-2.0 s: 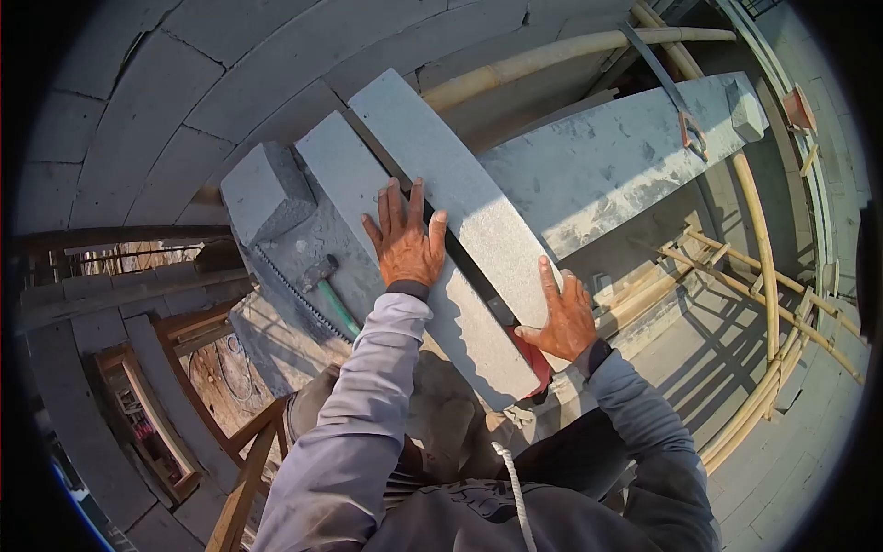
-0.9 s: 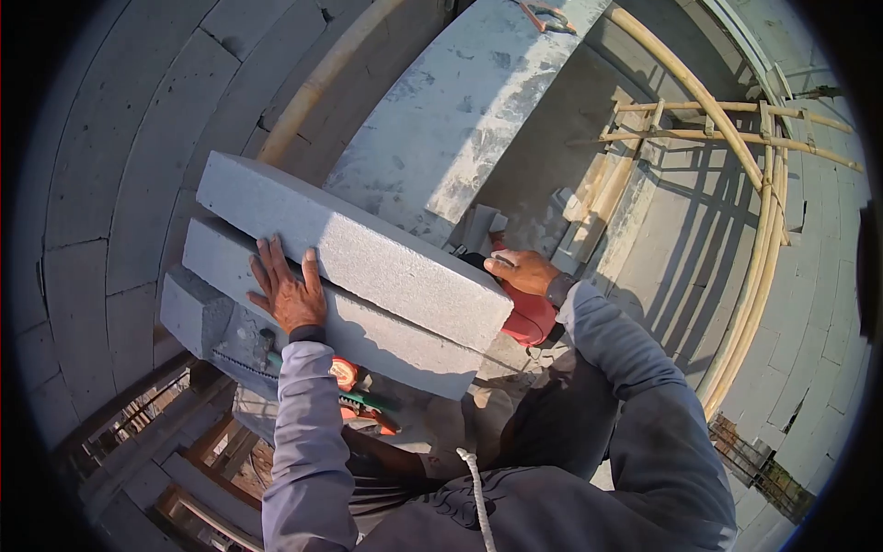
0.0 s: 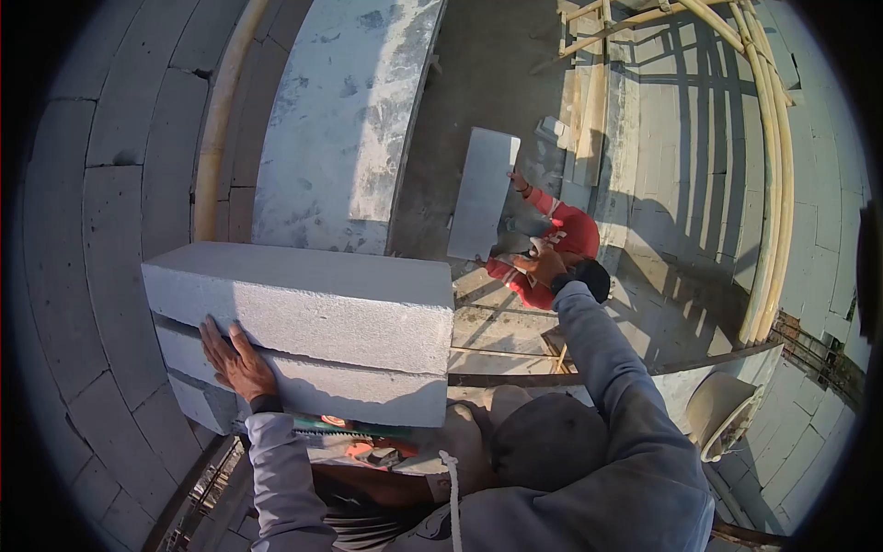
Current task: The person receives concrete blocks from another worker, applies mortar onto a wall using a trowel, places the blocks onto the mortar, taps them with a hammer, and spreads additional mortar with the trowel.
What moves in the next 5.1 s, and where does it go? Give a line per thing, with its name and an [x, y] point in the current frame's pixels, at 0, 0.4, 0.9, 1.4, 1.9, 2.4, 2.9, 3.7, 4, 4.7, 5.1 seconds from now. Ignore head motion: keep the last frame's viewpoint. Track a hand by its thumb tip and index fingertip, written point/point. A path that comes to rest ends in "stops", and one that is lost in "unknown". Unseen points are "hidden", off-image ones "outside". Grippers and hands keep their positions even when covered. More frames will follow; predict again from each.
gray concrete block: [483, 193] [483, 193] [530, 201] [586, 235] [676, 257] [345, 164] [211, 205] [267, 222] stops
right hand: [514, 264]/[528, 246] [509, 237]/[481, 219] [542, 231]/[490, 212] [603, 262]/[540, 238] [722, 307]/[673, 215] [441, 293]/[298, 3] [203, 247]/[172, 181] [310, 168]/[324, 110] [527, 217]/[551, 193] [510, 279]/[522, 258] [511, 272]/[522, 255]

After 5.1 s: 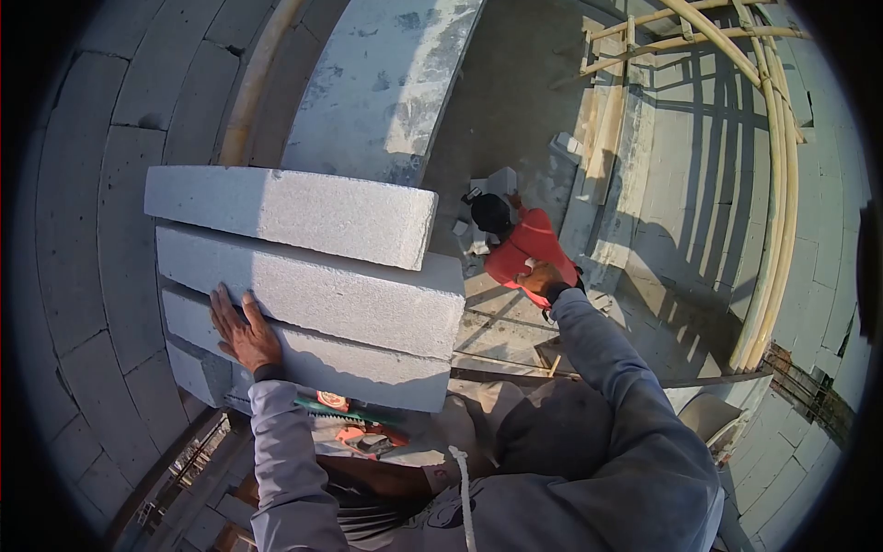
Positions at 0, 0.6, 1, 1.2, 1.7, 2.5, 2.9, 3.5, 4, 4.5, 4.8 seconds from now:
gray concrete block: [501, 184] [501, 184] [501, 184] [501, 184] [521, 211] hidden hidden [275, 350] [271, 291] [255, 291] [278, 278]
right hand: [516, 275]/[528, 261] [512, 279]/[525, 265] [528, 235]/[544, 187] [544, 198]/[543, 131] [561, 233]/[533, 159] unknown

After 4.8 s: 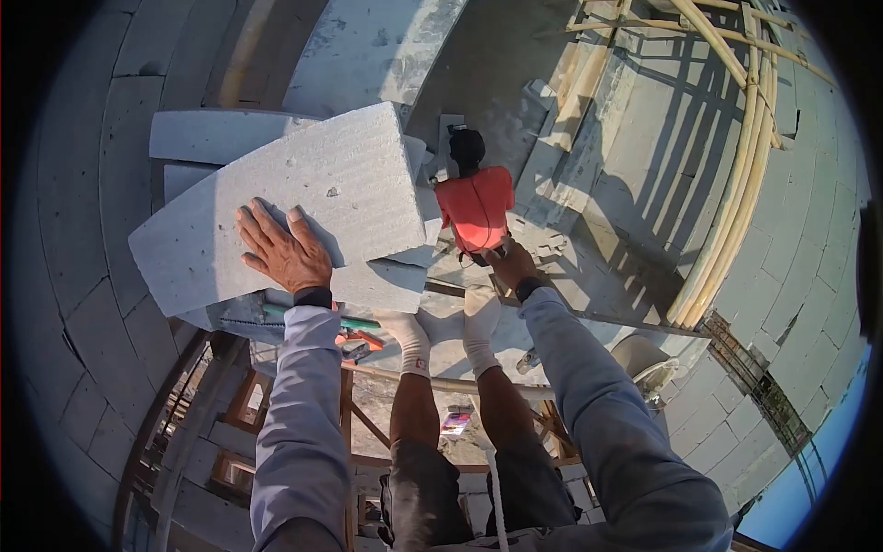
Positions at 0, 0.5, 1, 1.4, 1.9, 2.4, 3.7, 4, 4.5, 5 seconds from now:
gray concrete block: hidden hidden [460, 144] [460, 144] [460, 144] [460, 144] [479, 151] [489, 175] [538, 238] hidden
right hand: [484, 253]/[502, 238] [480, 251]/[497, 237] [476, 239]/[489, 216] [470, 243]/[483, 212] [468, 241]/[479, 211] [500, 206]/[510, 181] [499, 172]/[480, 111] [514, 193]/[486, 142] [584, 282]/[569, 207] unknown

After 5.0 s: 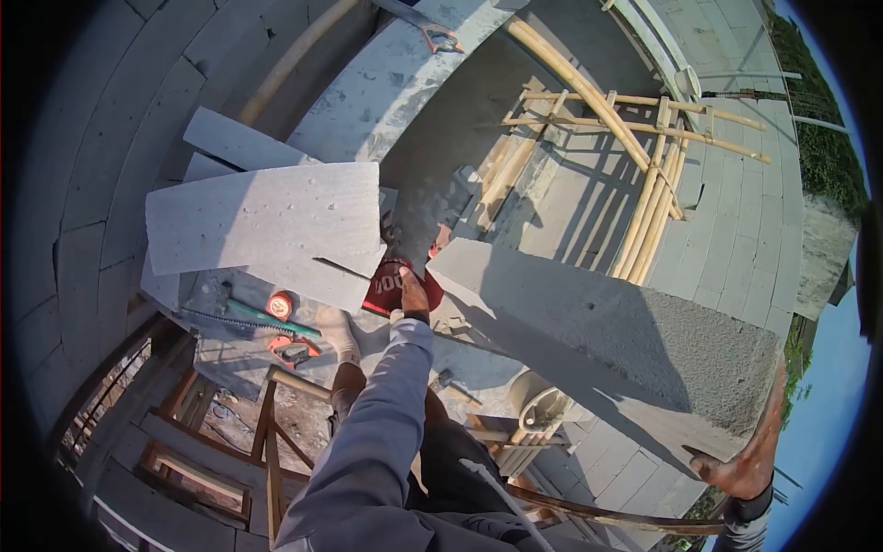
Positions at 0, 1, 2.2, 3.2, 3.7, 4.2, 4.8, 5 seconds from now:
gray concrete block: [607, 345] [257, 237] [256, 219] stops
gray concrete block: hidden hidden hidden hidden hidden [446, 183] [454, 217] [454, 216]
left hand: [398, 268]/[406, 269] [104, 223]/[113, 249] [318, 181]/[287, 167] [321, 180]/[290, 165] unknown
right hand: [687, 431]/[741, 351] [376, 173]/[358, 179] [410, 231]/[420, 236] [423, 266]/[433, 247] [421, 264]/[430, 245] [439, 236]/[447, 210] [463, 233]/[453, 189] [461, 229]/[448, 187]

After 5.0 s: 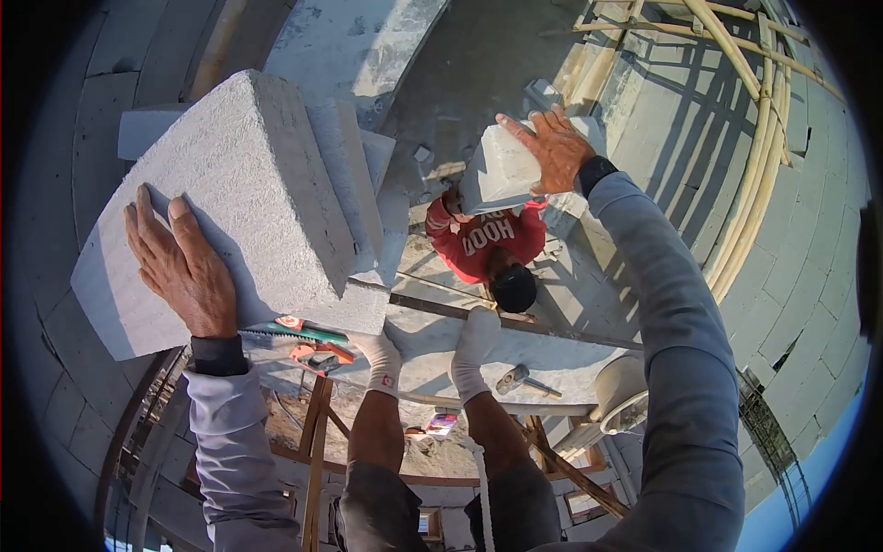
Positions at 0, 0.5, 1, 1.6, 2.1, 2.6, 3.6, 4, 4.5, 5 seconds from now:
gray concrete block: [524, 166] [521, 222] [562, 502] hidden outside [72, 360] [100, 444] [100, 444] hidden hidden
left hand: [184, 208]/[148, 185] [186, 205]/[145, 193] [175, 220]/[140, 206] [432, 347]/[480, 319] [114, 434]/[145, 426] [58, 337]/[64, 331] [285, 537]/[300, 522] outside outside [573, 541]/[574, 524]
right hand: [539, 189]/[507, 117] [537, 241]/[498, 183] [654, 498]/[745, 475] unknown

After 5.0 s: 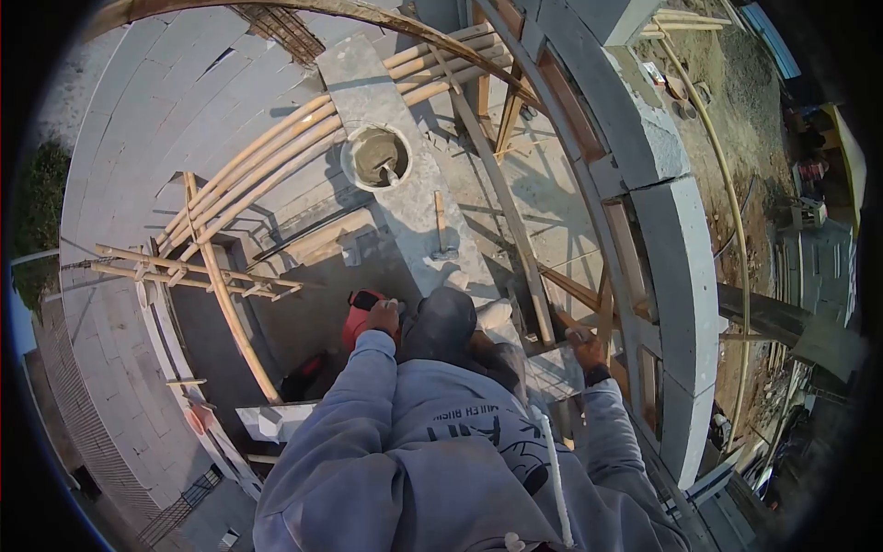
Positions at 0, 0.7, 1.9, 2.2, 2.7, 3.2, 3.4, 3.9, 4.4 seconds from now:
mortar bucket: [377, 157] [377, 157] [381, 158] [390, 156] [390, 150] [396, 151] [394, 154] [379, 161] [379, 161]
mortar trowel: [388, 171] [388, 171] [379, 171] [380, 140] [408, 156] [408, 177] [396, 165] [396, 166] [384, 148]
left hand: [397, 300]/[394, 305] [360, 214]/[358, 213] [345, 169]/[350, 174] [353, 157]/[354, 163] [365, 155]/[363, 156] [378, 157]/[372, 155] [368, 160]/[367, 160] [346, 172]/[350, 175] [323, 195]/[332, 199]
right hand: [569, 333]/[572, 333] [413, 186]/[422, 180] [391, 178]/[393, 175] [400, 145]/[395, 138] [431, 158]/[425, 151] [411, 186]/[420, 179] [401, 182]/[407, 181] [400, 183]/[409, 185] [387, 164]/[401, 166]

